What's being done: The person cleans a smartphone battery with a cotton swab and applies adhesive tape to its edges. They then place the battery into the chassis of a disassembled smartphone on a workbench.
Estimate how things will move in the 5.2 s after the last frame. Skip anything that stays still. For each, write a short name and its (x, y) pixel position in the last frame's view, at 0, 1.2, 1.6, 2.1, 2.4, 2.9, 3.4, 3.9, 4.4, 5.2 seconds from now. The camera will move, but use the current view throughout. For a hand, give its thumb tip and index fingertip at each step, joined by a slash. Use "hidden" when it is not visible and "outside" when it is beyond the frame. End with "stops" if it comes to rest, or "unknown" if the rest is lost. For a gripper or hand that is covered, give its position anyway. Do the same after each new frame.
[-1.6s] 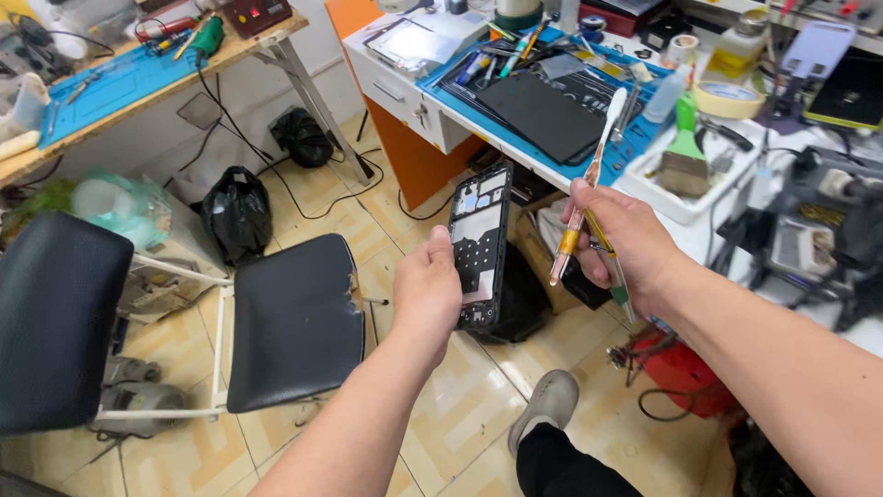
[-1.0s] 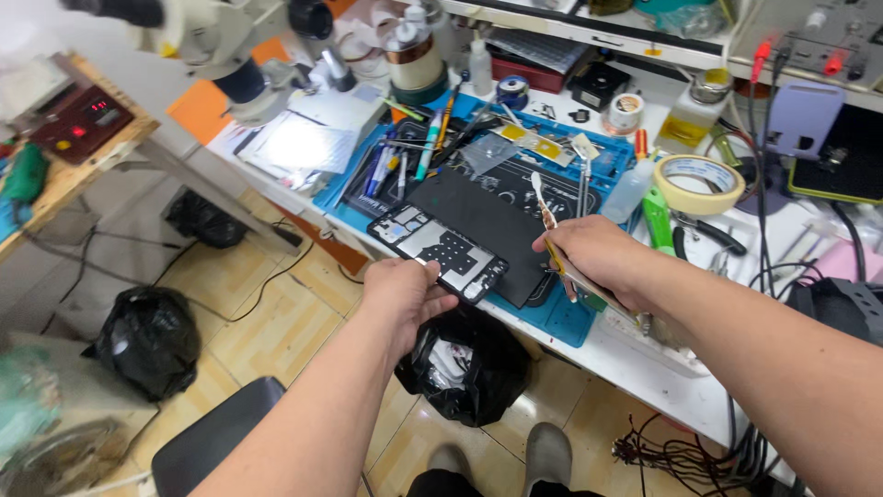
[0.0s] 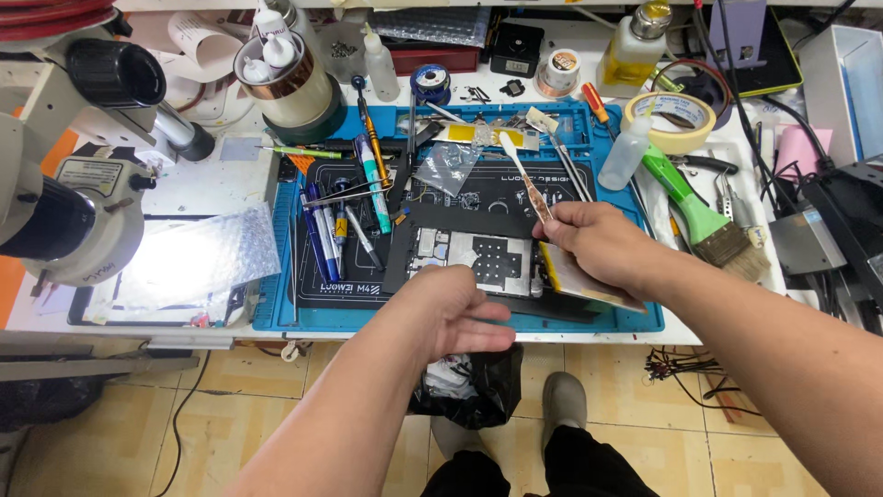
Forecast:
white toothbrush: (533, 193) (532, 281) (524, 267) (519, 271) (516, 272) (520, 267) (517, 278) (503, 270) (555, 157) (511, 175)
yellow-edged phone battery: (586, 279) (620, 333) (612, 322) (612, 316) (608, 313) (611, 312) (610, 322) (595, 318) (573, 233) (461, 202)
left hand: (477, 296)/(484, 295) (447, 284)/(431, 215) (457, 288)/(428, 211) (461, 296)/(426, 212) (459, 296)/(428, 215) (456, 294)/(427, 210) (450, 288)/(424, 208) (442, 288)/(421, 202) (464, 219)/(431, 186) (465, 234)/(472, 198)
right hand: (548, 229)/(538, 243) (562, 289)/(560, 288) (557, 274)/(558, 273) (551, 278)/(551, 277) (552, 273)/(553, 275) (551, 270)/(554, 270) (552, 282)/(552, 278) (539, 276)/(538, 274) (549, 166)/(537, 194) (544, 184)/(557, 215)

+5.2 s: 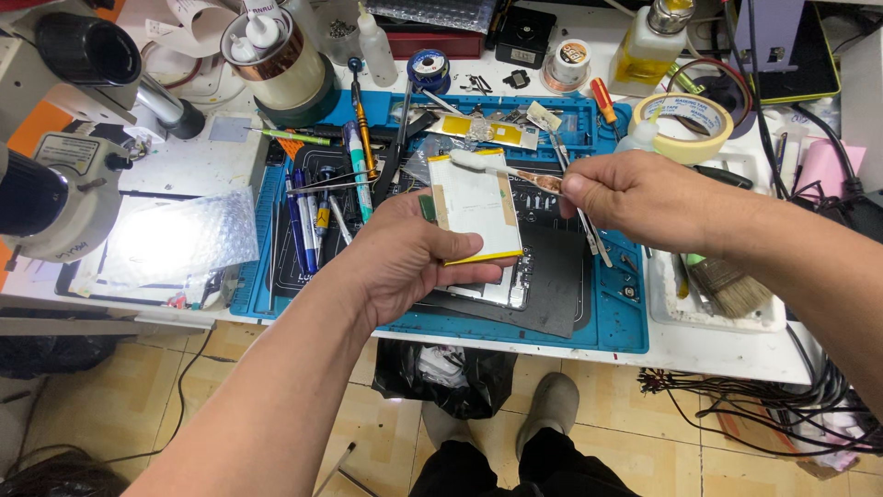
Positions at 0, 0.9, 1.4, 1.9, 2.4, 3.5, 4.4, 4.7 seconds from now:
open smartphone chassis: (486, 287) (486, 287) (486, 287) (486, 287) (486, 287) (457, 276) (462, 280) (485, 277)
white toothbrush: (531, 177) (598, 113) (560, 129) (569, 134) (552, 138) (471, 189) (459, 226) (487, 219)
yellow-edged phone battery: (475, 206) (526, 189) (507, 162) (482, 195) (494, 220) (484, 267) (486, 279) (499, 277)
left hand: (477, 241)/(487, 201) (478, 162)/(502, 190) (529, 191)/(527, 196) (482, 194)/(475, 194) (496, 225)/(481, 218) (450, 293)/(454, 302) (465, 284)/(461, 303) (477, 281)/(473, 300)
right hand: (565, 189)/(577, 221) (549, 173)/(545, 183) (559, 137)/(509, 187) (535, 153)/(519, 180) (518, 211)/(529, 207) (488, 243)/(491, 231) (490, 258)/(495, 242) (510, 273)/(522, 239)

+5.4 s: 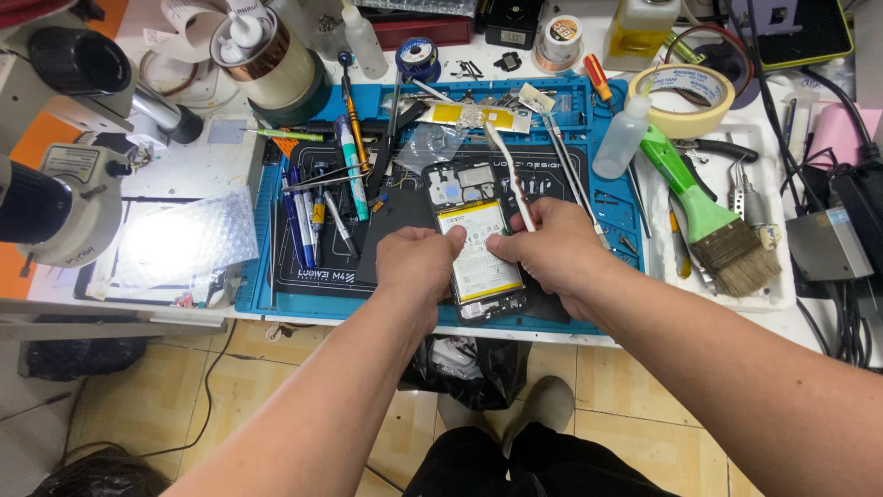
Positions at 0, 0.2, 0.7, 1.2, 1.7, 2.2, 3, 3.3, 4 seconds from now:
open smartphone chassis: (475, 240) (472, 232) (461, 220) (459, 207) (459, 207) (442, 194) stops
white toothbrush: (515, 186) (509, 180) (522, 185) (572, 199) (573, 173) (508, 161) (492, 172) stops
yellow-edged phone battery: (479, 250) (473, 242) (459, 228) (455, 212) (455, 212) (440, 201) stops
black foam sheet: (469, 251) (469, 251) (469, 251) (463, 235) (465, 216) (438, 207) stops
left hand: (458, 229)/(447, 237) (455, 222)/(446, 226) (453, 215)/(433, 212) (398, 239)/(424, 170) (391, 273)/(424, 167) (424, 254)/(444, 167) (419, 258)/(442, 171) (416, 256)/(442, 170) (416, 261)/(433, 177)
right hand: (489, 243)/(510, 233) (495, 234)/(506, 231) (493, 231)/(507, 239) (533, 242)/(572, 252) (538, 223)/(573, 223) (462, 218)/(484, 218) (480, 217)/(483, 220) (473, 222)/(478, 226) (471, 226)/(475, 228)

